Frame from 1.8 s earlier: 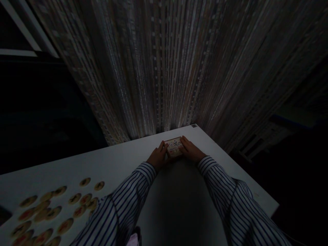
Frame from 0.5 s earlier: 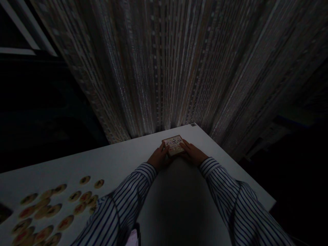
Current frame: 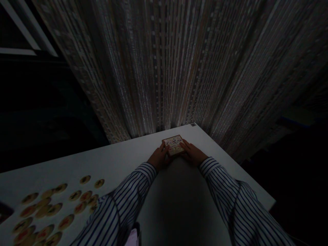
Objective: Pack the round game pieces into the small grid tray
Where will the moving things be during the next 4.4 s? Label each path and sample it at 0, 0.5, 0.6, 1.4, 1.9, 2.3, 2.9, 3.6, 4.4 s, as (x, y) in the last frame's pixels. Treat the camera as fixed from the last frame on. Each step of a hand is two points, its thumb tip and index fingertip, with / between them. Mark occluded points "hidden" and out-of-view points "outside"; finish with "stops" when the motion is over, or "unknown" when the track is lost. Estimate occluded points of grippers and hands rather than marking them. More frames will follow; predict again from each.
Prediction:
left hand: (171, 160)/(169, 146) (170, 160)/(169, 145) (170, 160)/(169, 145) (164, 153)/(161, 144) (139, 167)/(138, 158) (112, 191)/(115, 177) (68, 240)/(78, 217) outside unknown
right hand: (182, 156)/(180, 143) (182, 156)/(180, 143) (182, 156)/(180, 143) (186, 152)/(186, 139) (185, 158)/(184, 143) (163, 172)/(160, 155) (126, 198)/(124, 185) (76, 235)/(78, 219) outside

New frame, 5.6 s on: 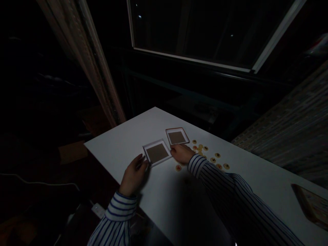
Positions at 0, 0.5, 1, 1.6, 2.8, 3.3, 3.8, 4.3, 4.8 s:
small white tray with brown bottom: (157, 152) (156, 153) (156, 150) (163, 144) (207, 152) (229, 160) (256, 176) (264, 184) (264, 192)
left hand: (148, 161)/(144, 154) (150, 160)/(147, 154) (151, 160)/(147, 152) (154, 158)/(150, 148) (194, 162)/(191, 151) (215, 172)/(210, 157) (238, 186)/(239, 174) (244, 192)/(244, 181) (248, 200)/(250, 190)
right hand: (172, 151)/(172, 154) (170, 150)/(170, 154) (170, 149)/(170, 152) (179, 148)/(176, 145) (226, 165)/(220, 155) (251, 180)/(245, 167) (282, 201)/(272, 187) (288, 211)/(278, 197) (287, 216)/(277, 202)

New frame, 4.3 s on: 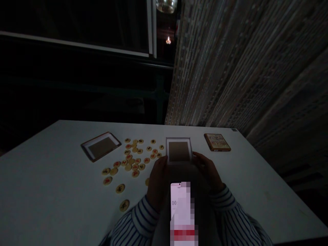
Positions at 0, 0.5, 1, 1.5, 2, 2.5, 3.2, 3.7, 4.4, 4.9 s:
small white tray with brown bottom: (179, 150) (182, 156) (183, 159) (184, 160) (181, 160) stops
round wooden game piece: hidden (162, 160) (162, 160) (162, 160) (162, 160) (162, 160) (162, 160) hidden hidden (163, 151)
left hand: (167, 166)/(168, 156) (173, 170)/(175, 160) (173, 174)/(176, 166) (174, 173)/(176, 165) (159, 157)/(158, 150) (157, 148)/(160, 143) (152, 152)/(151, 155) (150, 152)/(150, 155) (152, 152)/(150, 156) (152, 143)/(155, 145)
right hand: (194, 160)/(191, 153) (196, 163)/(193, 157) (196, 165)/(193, 160) (197, 166)/(194, 162) (201, 159)/(198, 158) (190, 142)/(189, 143) (167, 148)/(168, 148) (161, 160)/(161, 158) (159, 163)/(159, 161) (163, 153)/(162, 150)

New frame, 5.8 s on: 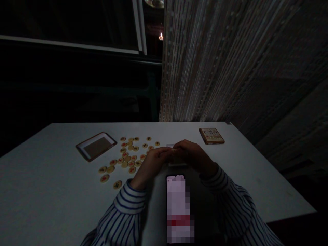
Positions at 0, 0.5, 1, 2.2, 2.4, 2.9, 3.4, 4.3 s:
left hand: (173, 151)/(176, 151) (175, 154)/(178, 157) (171, 156)/(174, 155) (167, 160)/(169, 159) stops
right hand: (175, 153)/(174, 150) (178, 159)/(174, 155) (182, 161)/(178, 157) (189, 161)/(188, 160) (189, 161)/(188, 160) (190, 162)/(188, 161) stops

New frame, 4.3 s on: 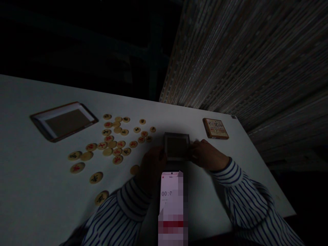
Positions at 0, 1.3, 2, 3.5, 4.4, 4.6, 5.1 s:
left hand: (165, 153)/(167, 149) (165, 153)/(167, 148) (165, 153)/(167, 148) (165, 155)/(166, 150) (131, 169)/(132, 157) (98, 168)/(100, 154) (83, 208)/(92, 188)
right hand: (191, 158)/(187, 159) (189, 158)/(188, 159) (190, 158)/(188, 159) (193, 163)/(189, 156) (189, 161)/(186, 155) (188, 160)/(183, 155) (163, 176)/(158, 170)

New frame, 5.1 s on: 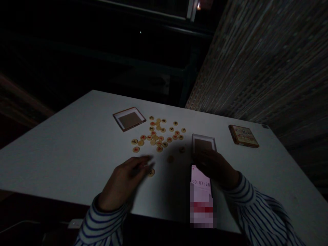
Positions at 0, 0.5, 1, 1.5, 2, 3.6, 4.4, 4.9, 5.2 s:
round wooden game piece: (151, 172) (151, 172) (150, 173) (162, 165) hidden hidden hidden hidden hidden
left hand: (150, 168)/(151, 159) (150, 180)/(152, 168) (151, 176)/(154, 172) (161, 170)/(162, 162) (189, 160)/(188, 153) (212, 151)/(213, 153) (215, 154)/(213, 158) stops
right hand: (195, 163)/(191, 159) (164, 178)/(160, 173) (159, 179)/(157, 175) (173, 166)/(166, 161) (194, 155)/(190, 153) (221, 149)/(217, 145) (219, 150)/(215, 147) (216, 154)/(213, 154) (216, 155)/(213, 156)

